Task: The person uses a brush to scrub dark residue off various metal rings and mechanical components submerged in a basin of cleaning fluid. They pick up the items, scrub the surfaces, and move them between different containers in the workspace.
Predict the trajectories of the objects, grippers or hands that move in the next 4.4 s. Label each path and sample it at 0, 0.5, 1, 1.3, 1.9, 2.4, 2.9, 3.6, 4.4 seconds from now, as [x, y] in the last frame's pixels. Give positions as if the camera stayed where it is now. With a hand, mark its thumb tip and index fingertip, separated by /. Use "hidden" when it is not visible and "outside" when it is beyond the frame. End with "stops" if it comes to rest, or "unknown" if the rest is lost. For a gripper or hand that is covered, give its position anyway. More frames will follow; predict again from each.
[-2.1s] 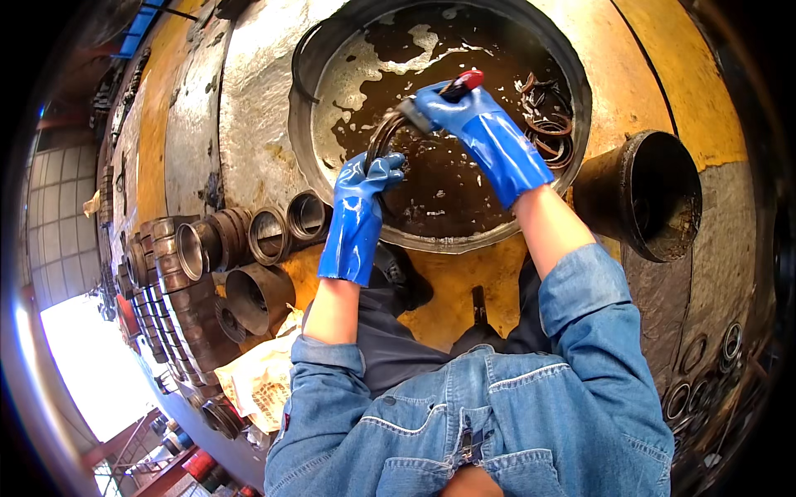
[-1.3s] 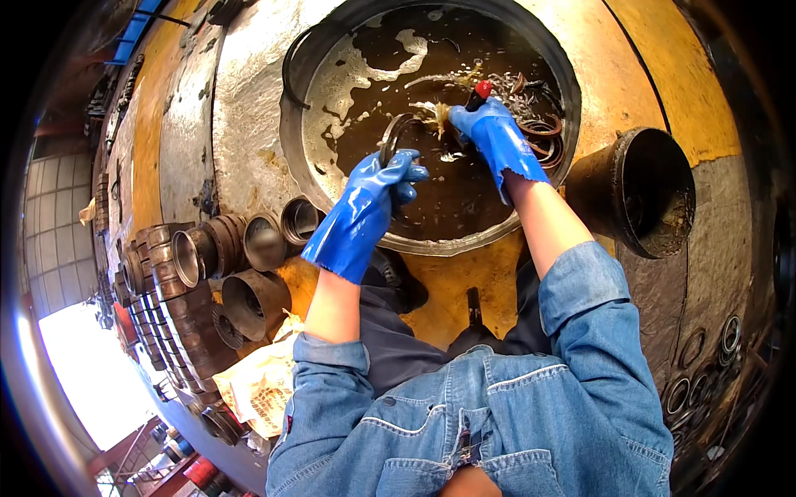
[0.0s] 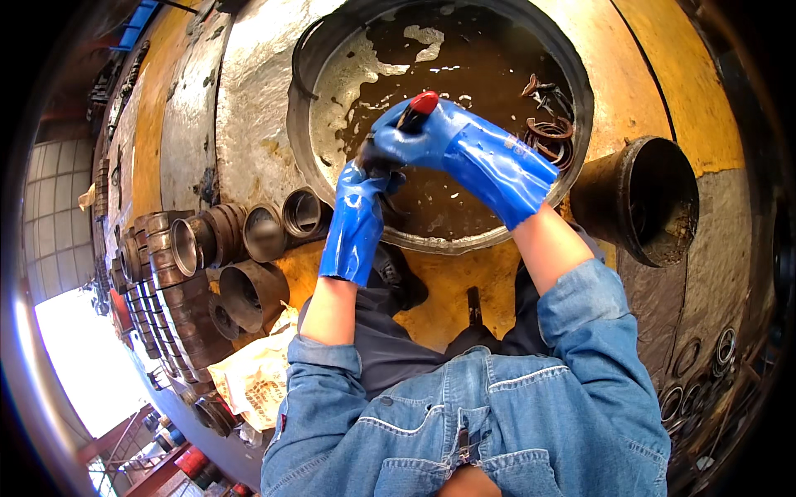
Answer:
red-tipped scrub brush: [400, 127] [485, 98] [506, 95] [413, 122] [435, 100] [461, 121] [442, 125] [440, 147] [504, 171]
thick dark metal rings: [393, 171] [434, 150] [431, 152] [397, 171] [401, 159] [419, 143] [412, 142] [407, 137] [412, 191]
left hand: [388, 164]/[392, 154] [425, 143]/[438, 145] [402, 146]/[418, 146] [385, 157]/[386, 146] [385, 158]/[389, 148] [404, 134]/[413, 133] [375, 128]/[415, 135] [367, 128]/[407, 135] [400, 181]/[433, 172]
right hand: [383, 136]/[394, 137] [470, 101]/[479, 113] [488, 93]/[493, 105] [401, 130]/[408, 136] [419, 101]/[428, 125] [451, 130]/[462, 126] [429, 135]/[439, 123] [429, 158]/[439, 163] [492, 168]/[497, 160]

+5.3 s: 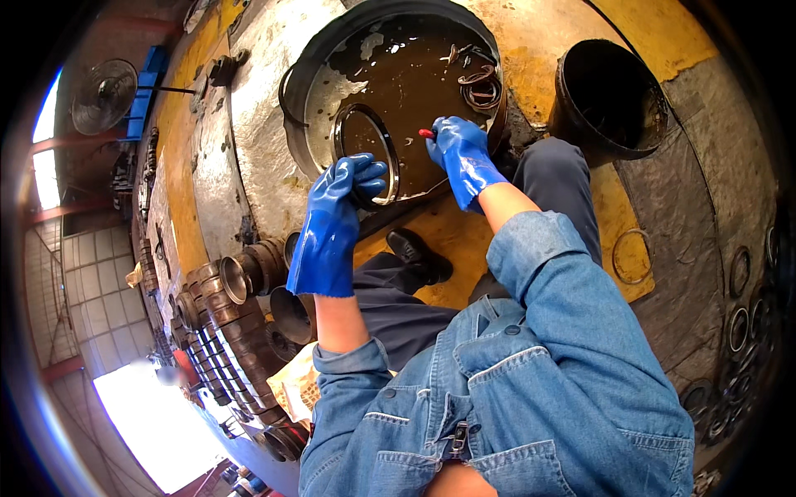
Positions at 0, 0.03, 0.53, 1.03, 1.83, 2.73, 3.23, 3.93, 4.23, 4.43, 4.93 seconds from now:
red-tipped scrub brush: [430, 134] [431, 134] [426, 136] [421, 138] [422, 138] [425, 137] [450, 127] [481, 128] [500, 129] stops
thick dark metal rings: [366, 154] [366, 154] [368, 150] [373, 151] [374, 151] [378, 149] [356, 156] [297, 208] [294, 171] [320, 162] [335, 164]
left hand: [344, 162]/[366, 157] [346, 161]/[367, 156] [358, 153]/[372, 152] [363, 152]/[371, 156] [367, 151]/[371, 157] [376, 147]/[381, 154] [338, 150]/[348, 138] [270, 192]/[278, 182] [301, 163]/[306, 163] [331, 158]/[335, 159] [359, 175]/[358, 172]
right hand: [430, 140]/[438, 137] [430, 140]/[438, 136] [428, 143]/[436, 135] [427, 144]/[434, 137] [427, 145]/[433, 138] [431, 141]/[437, 135] [440, 131]/[452, 127] [466, 135]/[469, 128] [477, 137]/[481, 129] stops

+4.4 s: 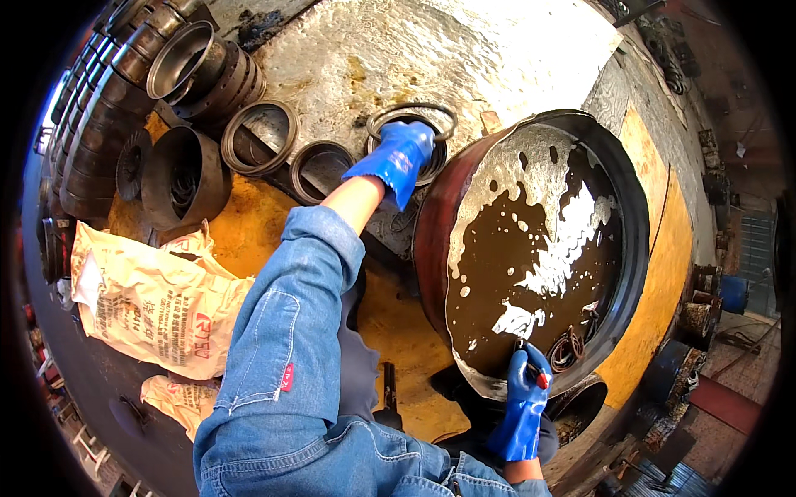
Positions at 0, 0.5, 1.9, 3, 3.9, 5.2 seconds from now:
red-tipped scrub brush: [536, 372] [539, 375] [516, 336] [536, 304] [557, 275] [572, 288]
thick dark metal rings: [412, 124] [410, 142] hidden hidden hidden [436, 182]
bunch of thin metal rings: hidden hidden [446, 185] [551, 252] [503, 286] [499, 292]
left hand: [425, 143]/[420, 143] [408, 186]/[409, 178] [521, 142]/[498, 124] [556, 222]/[551, 213] [509, 276]/[516, 262] [513, 236]/[512, 245]
right hand: [521, 354]/[525, 347] [522, 355]/[526, 348] [515, 337]/[515, 328] [530, 317]/[527, 310] [558, 267]/[547, 269] [568, 294]/[555, 286]

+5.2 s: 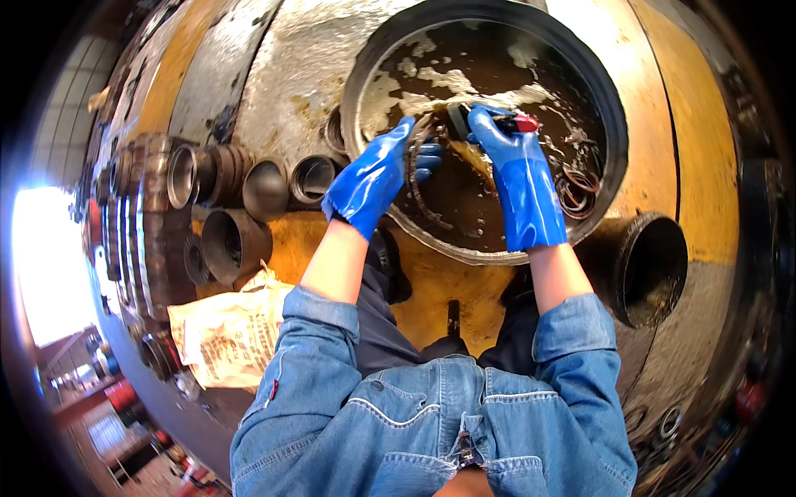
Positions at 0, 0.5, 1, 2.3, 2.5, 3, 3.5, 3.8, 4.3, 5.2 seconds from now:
red-tipped scrub brush: [490, 123] [471, 216] [498, 192] [449, 240] [469, 226] [486, 136] [527, 147] [556, 150] [464, 134] [484, 116]
bunch of thin metal rings: [445, 171] [448, 170] [458, 162] [450, 162] [450, 160] [453, 163] [469, 153] [468, 150] [426, 161] [425, 156]
left hand: [409, 123]/[431, 131] [431, 161]/[440, 159] [423, 133]/[436, 131] [421, 144]/[432, 143] [423, 138]/[430, 138] [439, 150]/[442, 143] [453, 136]/[458, 135] [445, 131]/[458, 137] [413, 139]/[418, 137] [410, 140]/[412, 131]
right hand: [483, 129]/[479, 134] [443, 206]/[436, 192] [484, 193]/[482, 188] [444, 234]/[433, 227] [467, 223]/[463, 217] [470, 126]/[465, 133] [516, 151]/[518, 159] [543, 145]/[541, 158] [454, 127]/[447, 130] [476, 114]/[465, 121]

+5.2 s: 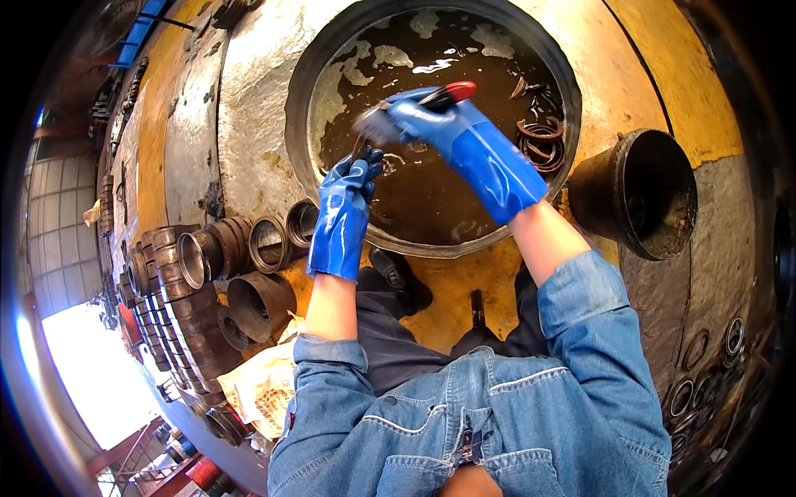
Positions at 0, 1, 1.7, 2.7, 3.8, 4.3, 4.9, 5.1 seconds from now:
red-tipped scrub brush: [415, 109] [503, 104] [464, 106] [490, 89] [450, 101] [465, 112] [504, 98] [483, 98]
bunch of thin metal rings: [386, 168] [414, 154] [405, 159] [408, 114] [405, 157] [410, 164] [414, 163] [403, 169]
left hand: [364, 159]/[365, 149] [373, 140]/[400, 137] [367, 158]/[374, 152] [382, 141]/[390, 130] [367, 159]/[372, 156] [379, 161]/[386, 155] [381, 141]/[400, 142] [370, 152]/[381, 151]
right hand: [406, 112]/[400, 122] [491, 106]/[495, 115] [442, 104]/[444, 113] [472, 92]/[475, 102] [427, 103]/[429, 115] [456, 115]/[459, 124] [489, 93]/[495, 109] [463, 95]/[467, 113]

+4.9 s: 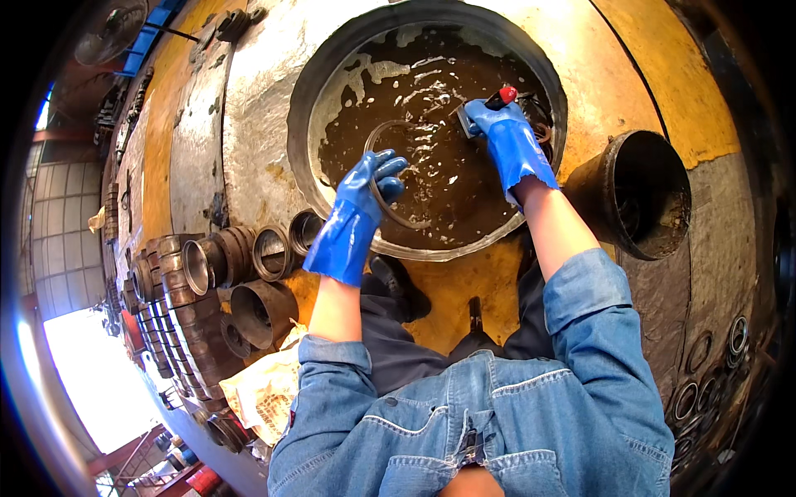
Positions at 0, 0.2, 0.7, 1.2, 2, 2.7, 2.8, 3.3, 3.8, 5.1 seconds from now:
red-tipped scrub brush: [486, 108] [465, 109] [441, 121] [414, 130] [405, 158] [487, 96] [501, 87] [422, 157] [418, 133] [415, 118]
bunch of thin metal rings: [404, 174] [394, 180] [388, 178] [370, 152] [374, 131] [420, 148] [420, 152] [408, 171] [392, 190] [404, 196]
left hand: [372, 154]/[391, 155] [362, 165]/[373, 164] [361, 168]/[364, 164] [332, 152]/[340, 142] [339, 147]/[356, 134] [405, 156]/[402, 148] [406, 160]/[406, 150] [376, 155]/[365, 140] [360, 173]/[367, 167] [376, 170]/[382, 159]
right hand: [471, 104]/[479, 119] [446, 107]/[451, 125] [425, 121]/[427, 130] [399, 128]/[390, 113] [387, 160]/[388, 173] [473, 107]/[492, 117] [482, 96]/[501, 106] [421, 179]/[429, 181] [399, 150]/[406, 155] [387, 126]/[399, 138]

